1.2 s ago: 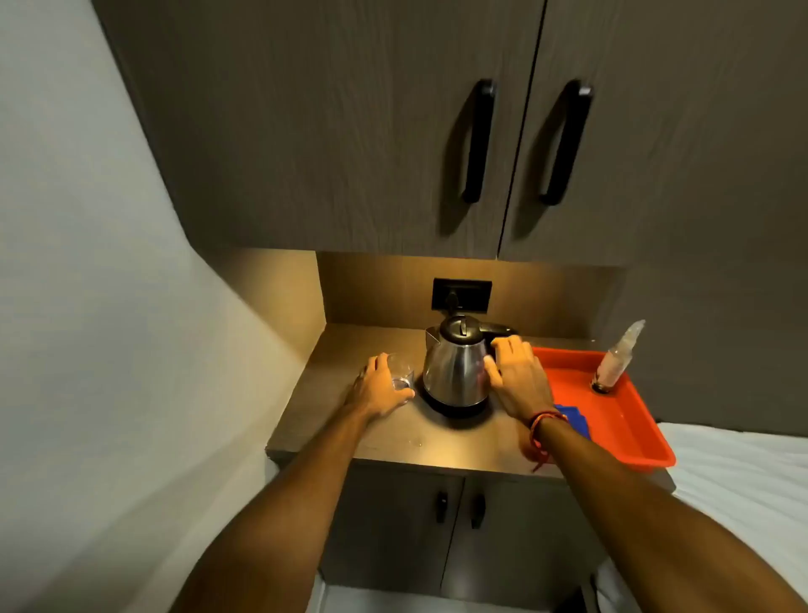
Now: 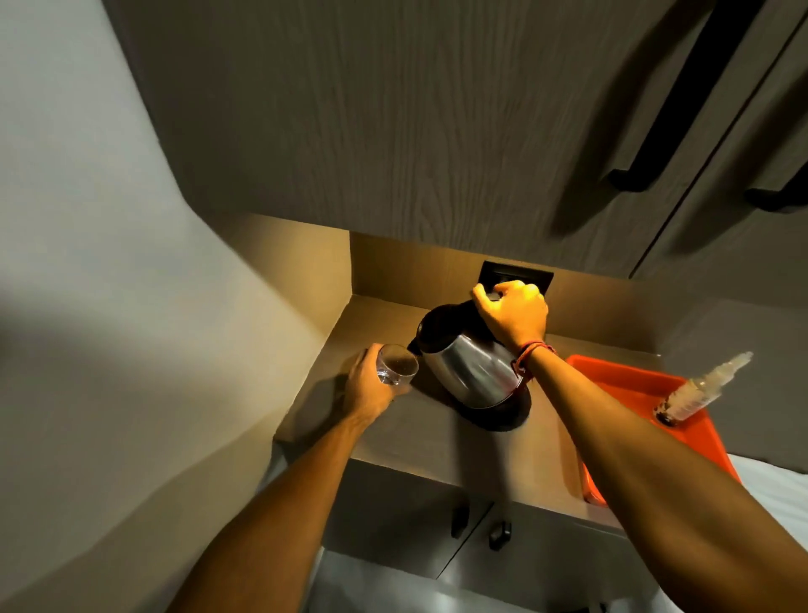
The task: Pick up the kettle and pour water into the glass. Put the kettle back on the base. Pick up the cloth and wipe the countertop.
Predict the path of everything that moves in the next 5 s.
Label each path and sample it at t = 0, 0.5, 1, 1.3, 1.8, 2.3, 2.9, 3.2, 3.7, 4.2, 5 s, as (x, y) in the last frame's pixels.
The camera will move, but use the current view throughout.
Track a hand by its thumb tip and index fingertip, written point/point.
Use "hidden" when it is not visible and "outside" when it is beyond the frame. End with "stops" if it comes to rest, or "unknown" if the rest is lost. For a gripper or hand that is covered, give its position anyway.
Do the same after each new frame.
stainless steel kettle: (468, 358) (441, 352) (439, 350) (440, 349) (455, 348) (492, 357) (510, 370) stops
clear drinking glass: (395, 367) (384, 371) (385, 373) (385, 373) (391, 366) (418, 353) (420, 361) (430, 356) (422, 368) stops
blue cloth: (614, 471) (614, 471) (614, 471) (614, 471) (614, 471) (614, 471) (614, 471) (614, 471) (614, 471) (628, 468) (476, 439)
left hand: (412, 389)/(389, 354) (400, 391)/(382, 359) (397, 400)/(382, 357) (397, 402)/(382, 363) (406, 388)/(387, 351) (439, 375)/(412, 345) (441, 380)/(411, 347) (457, 360)/(424, 336) (596, 431)/(594, 429) (598, 443)/(603, 447) (461, 421)/(454, 431)
right hand: (476, 283)/(489, 308) (406, 296)/(440, 313) (396, 298)/(429, 311) (395, 301)/(428, 313) (433, 280)/(462, 304) (566, 288)/(552, 330) (579, 316)/(577, 342) (591, 328)/(566, 346) (644, 435)/(642, 443) (624, 457)/(618, 453) (481, 425)/(484, 426)

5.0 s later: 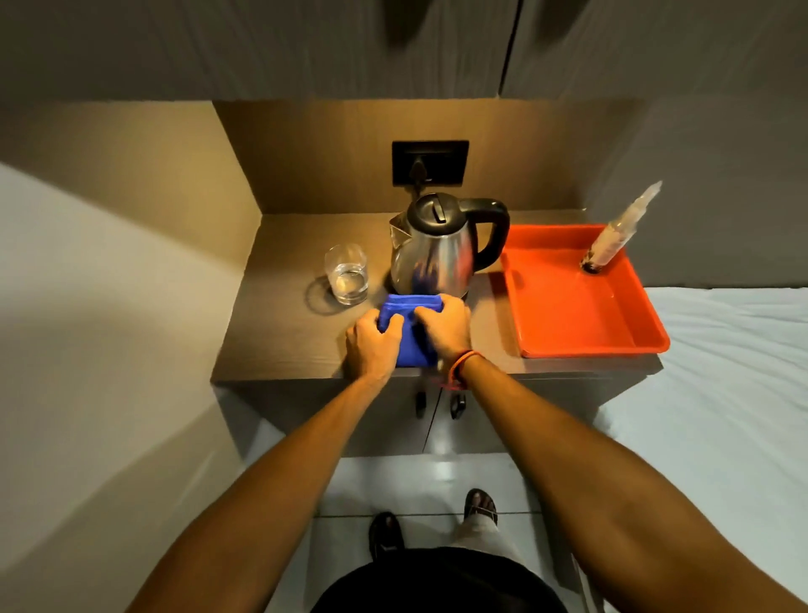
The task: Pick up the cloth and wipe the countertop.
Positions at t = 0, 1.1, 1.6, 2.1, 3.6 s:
clear drinking glass: (347, 276) (317, 267) (240, 259) (241, 250) (357, 282)
blue cloth: (412, 330) (381, 320) (340, 279) (336, 293) (428, 328)
left hand: (396, 317)/(392, 328) (343, 277)/(304, 260) (275, 268)/(220, 247) (278, 261)/(226, 244) (410, 313)/(411, 342)
right hand: (415, 316)/(418, 316) (349, 342)/(358, 308) (300, 284)/(314, 261) (314, 313)/(313, 283) (427, 322)/(423, 311)

